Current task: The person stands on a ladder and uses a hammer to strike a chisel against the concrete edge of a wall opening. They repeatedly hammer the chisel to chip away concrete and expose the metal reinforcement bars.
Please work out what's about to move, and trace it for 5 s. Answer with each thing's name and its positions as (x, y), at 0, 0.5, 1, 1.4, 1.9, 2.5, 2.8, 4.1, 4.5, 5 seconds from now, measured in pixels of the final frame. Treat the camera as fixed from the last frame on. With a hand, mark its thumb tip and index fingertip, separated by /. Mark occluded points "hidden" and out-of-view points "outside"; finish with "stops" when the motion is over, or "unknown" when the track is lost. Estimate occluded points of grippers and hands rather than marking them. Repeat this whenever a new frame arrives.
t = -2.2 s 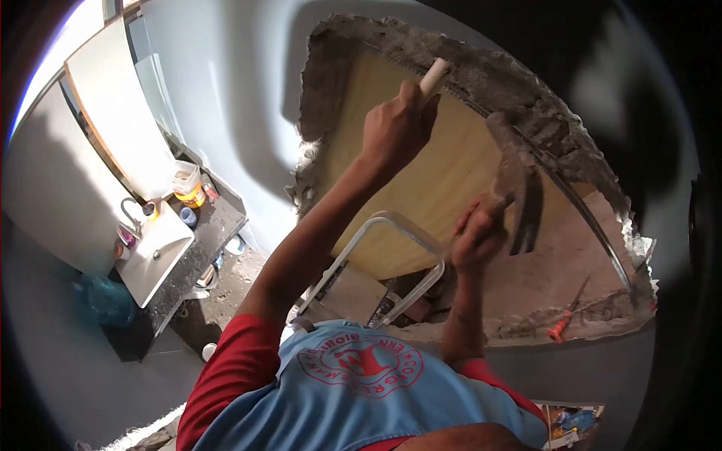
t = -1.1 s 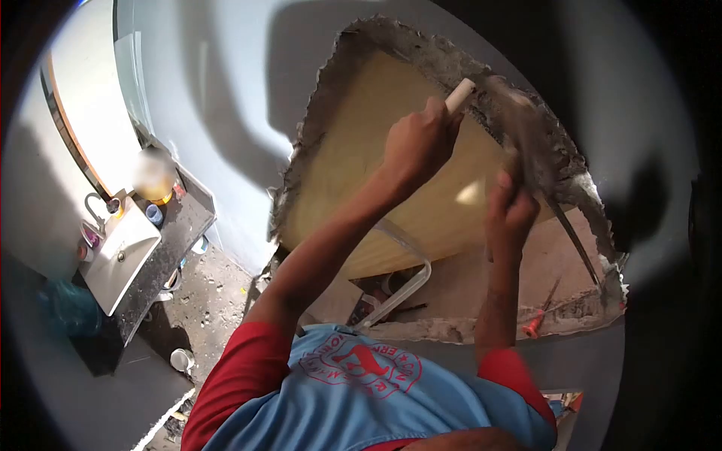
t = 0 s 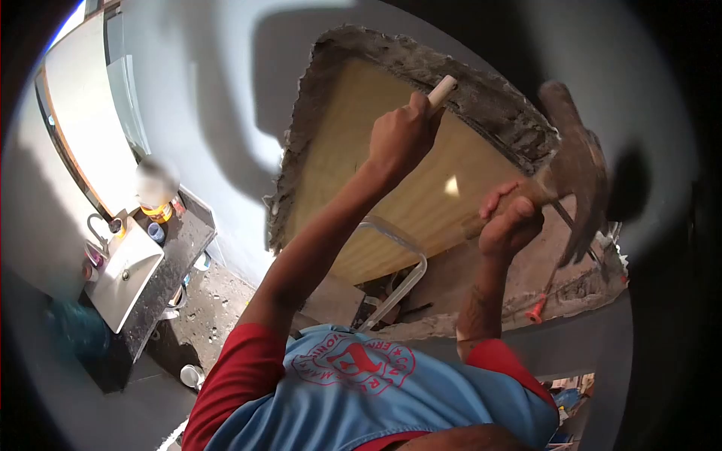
claw hammer with wooden handle: (546, 186) (514, 182) (500, 139) (498, 152) (376, 316) (386, 276) (382, 290) (500, 221) (532, 170) (592, 188)
chisel with white tube handle: (439, 94) (439, 91) (437, 91) (431, 88) (304, 259) (247, 344) (258, 344) (450, 117) (430, 55) (466, 73)
left hand: (442, 109)/(418, 111) (439, 109)/(417, 112) (440, 108)/(418, 110) (435, 102)/(412, 107) (245, 328)/(240, 327) (257, 348)/(251, 351) (266, 349)/(256, 351) (441, 136)/(432, 125) (435, 71)/(421, 76) (467, 94)/(446, 96)
right hand: (526, 196)/(495, 193) (477, 178)/(473, 189) (488, 150)/(478, 172) (481, 164)/(470, 182) (369, 318)/(377, 319) (373, 281)/(374, 298) (374, 303)/(377, 314) (485, 252)/(452, 234) (513, 200)/(512, 194) (548, 199)/(536, 196)

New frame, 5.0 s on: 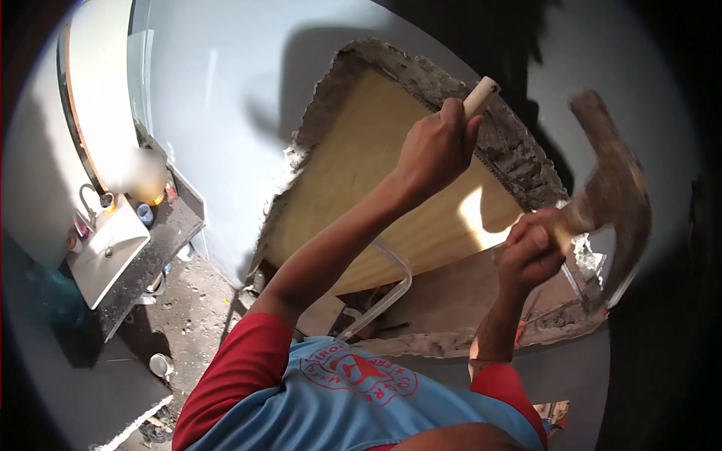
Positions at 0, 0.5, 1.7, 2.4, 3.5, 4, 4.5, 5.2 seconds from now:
claw hammer with wooden handle: (581, 214) (587, 239) (526, 155) (649, 260) (553, 164) (546, 226) (522, 182) (542, 200)
chisel with white tube handle: (476, 99) (476, 98) (472, 96) (472, 94) (458, 127) (473, 103) (468, 106) (467, 106)
left hand: (474, 118)/(455, 119) (476, 118)/(455, 118) (474, 115)/(453, 118) (474, 110)/(451, 116) (461, 139)/(438, 141) (473, 126)/(450, 120) (466, 126)/(443, 119) (466, 125)/(442, 121)
right hand: (540, 220)/(528, 219) (532, 220)/(526, 213) (518, 183)/(522, 186) (592, 230)/(566, 234) (519, 184)/(521, 189) (517, 231)/(499, 233) (485, 194)/(482, 195) (503, 205)/(489, 212)

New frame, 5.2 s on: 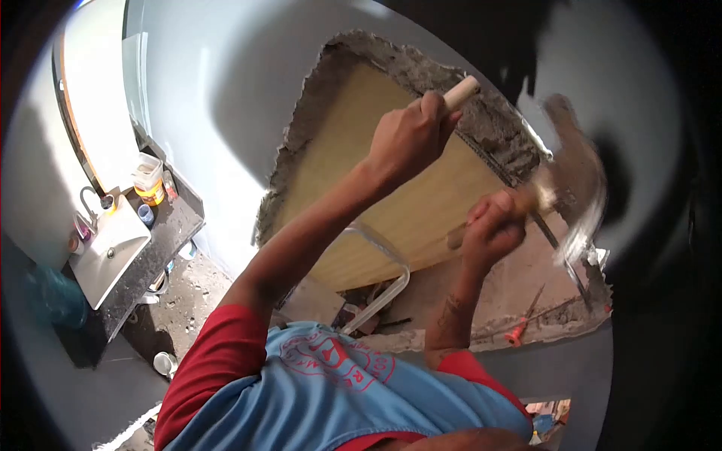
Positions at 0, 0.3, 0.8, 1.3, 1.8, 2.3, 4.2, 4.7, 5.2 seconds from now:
claw hammer with wooden handle: (539, 194) (513, 181) (560, 252) (494, 160) (473, 145) (381, 271) hidden hidden hidden
chisel with white tube handle: (458, 96) (457, 98) (457, 93) (458, 93) (424, 101) (397, 104) hidden hidden hidden
left hand: (457, 116)/(432, 113) (457, 117)/(432, 114) (458, 111)/(434, 108) (459, 118)/(435, 116) (432, 115)/(410, 119) (397, 127)/(388, 123) unknown
right hand: (498, 199)/(483, 207) (485, 189)/(476, 198) (517, 217)/(498, 215) (477, 169)/(479, 181) (469, 172)/(475, 189) (365, 278)/(371, 280) unknown

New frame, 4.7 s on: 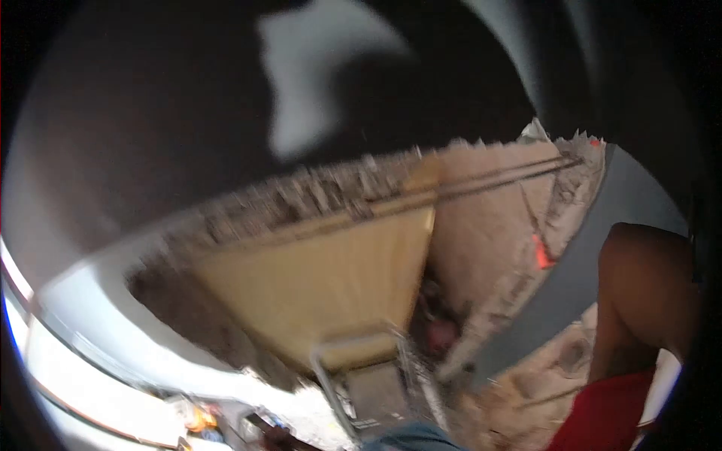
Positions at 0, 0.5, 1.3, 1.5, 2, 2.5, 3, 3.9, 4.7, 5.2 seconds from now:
claw hammer with wooden handle: hidden hidden (308, 392) (342, 373) (392, 290) (448, 314) (478, 301) (535, 365) (512, 356) (435, 253)
chisel with white tube handle: hidden hidden outside (236, 428) (218, 359) (335, 259) (407, 233) (392, 211) (397, 213) (362, 234)

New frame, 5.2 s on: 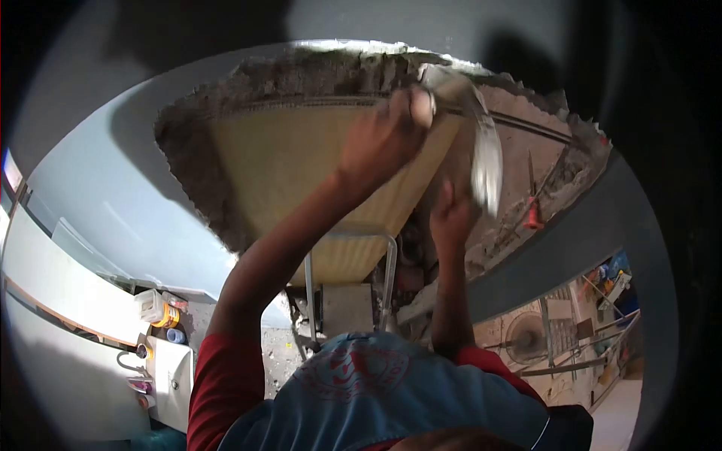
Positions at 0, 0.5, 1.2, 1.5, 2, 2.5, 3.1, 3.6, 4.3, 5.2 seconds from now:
claw hammer with wooden handle: (465, 152) (494, 261) (391, 182) (398, 185) (414, 182) (328, 130) (434, 176) (338, 133) (319, 121) (408, 317)
chisel with white tube handle: (422, 108) (417, 122) (225, 106) (262, 94) (259, 92) (257, 91) (254, 89) (257, 89) (254, 89) (285, 336)
left hand: (428, 117)/(414, 94) (398, 140)/(378, 124) (243, 125)/(225, 131) (270, 113)/(248, 120) (267, 113)/(245, 122) (269, 116)/(247, 125) (267, 112)/(241, 122) (270, 116)/(246, 127) (259, 118)/(243, 128) (318, 406)/(313, 414)
right hand: (449, 189)/(449, 198) (460, 259)/(451, 241) (371, 211)/(367, 208) (359, 202)/(357, 200) (342, 173)/(342, 181) (310, 160)/(324, 163) (356, 170)/(347, 176) (319, 150)/(327, 154) (314, 149)/(321, 164) (378, 329)/(384, 323)

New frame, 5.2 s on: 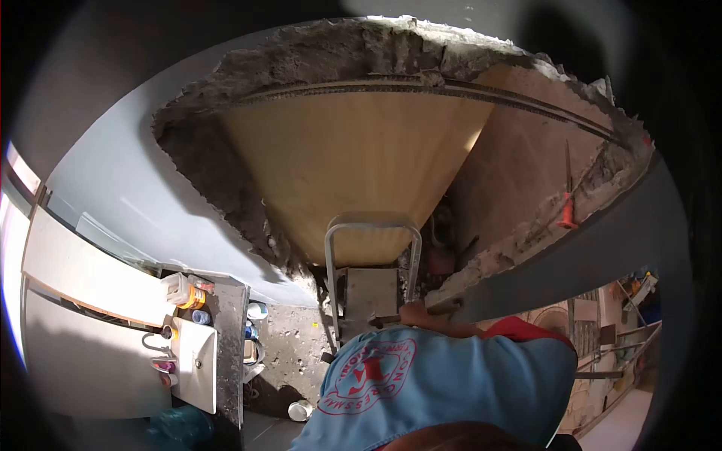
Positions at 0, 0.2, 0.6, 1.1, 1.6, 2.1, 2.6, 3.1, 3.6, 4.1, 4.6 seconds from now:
claw hammer with wooden handle: (431, 310) (432, 309) (421, 306) (403, 300) (378, 293) (407, 158) (329, 65) (279, 39) (243, 76) (341, 100) (281, 60)
chisel with white tube handle: (301, 328) (308, 343) (316, 363) (323, 364) (228, 293) (136, 234) (151, 141) (176, 97) (189, 93) (196, 90) (192, 97)
left hand: (334, 392)/(328, 400) (328, 378)/(321, 384) (325, 362)/(317, 367) (331, 365)/(321, 370) (234, 293)/(234, 301) (144, 240)/(158, 240) (160, 157)/(173, 163) (191, 117)/(188, 130) (207, 116)/(200, 131) (218, 116)/(207, 130) (211, 115)/(203, 133)
right hand: (399, 321)/(406, 314) (403, 324)/(409, 317) (409, 332)/(413, 326) (411, 340)/(412, 334) (375, 303)/(386, 301) (394, 203)/(386, 180) (328, 145)/(323, 117) (264, 125)/(285, 98) (232, 150)/(255, 109) (290, 146)/(310, 127) (290, 114)/(320, 87)

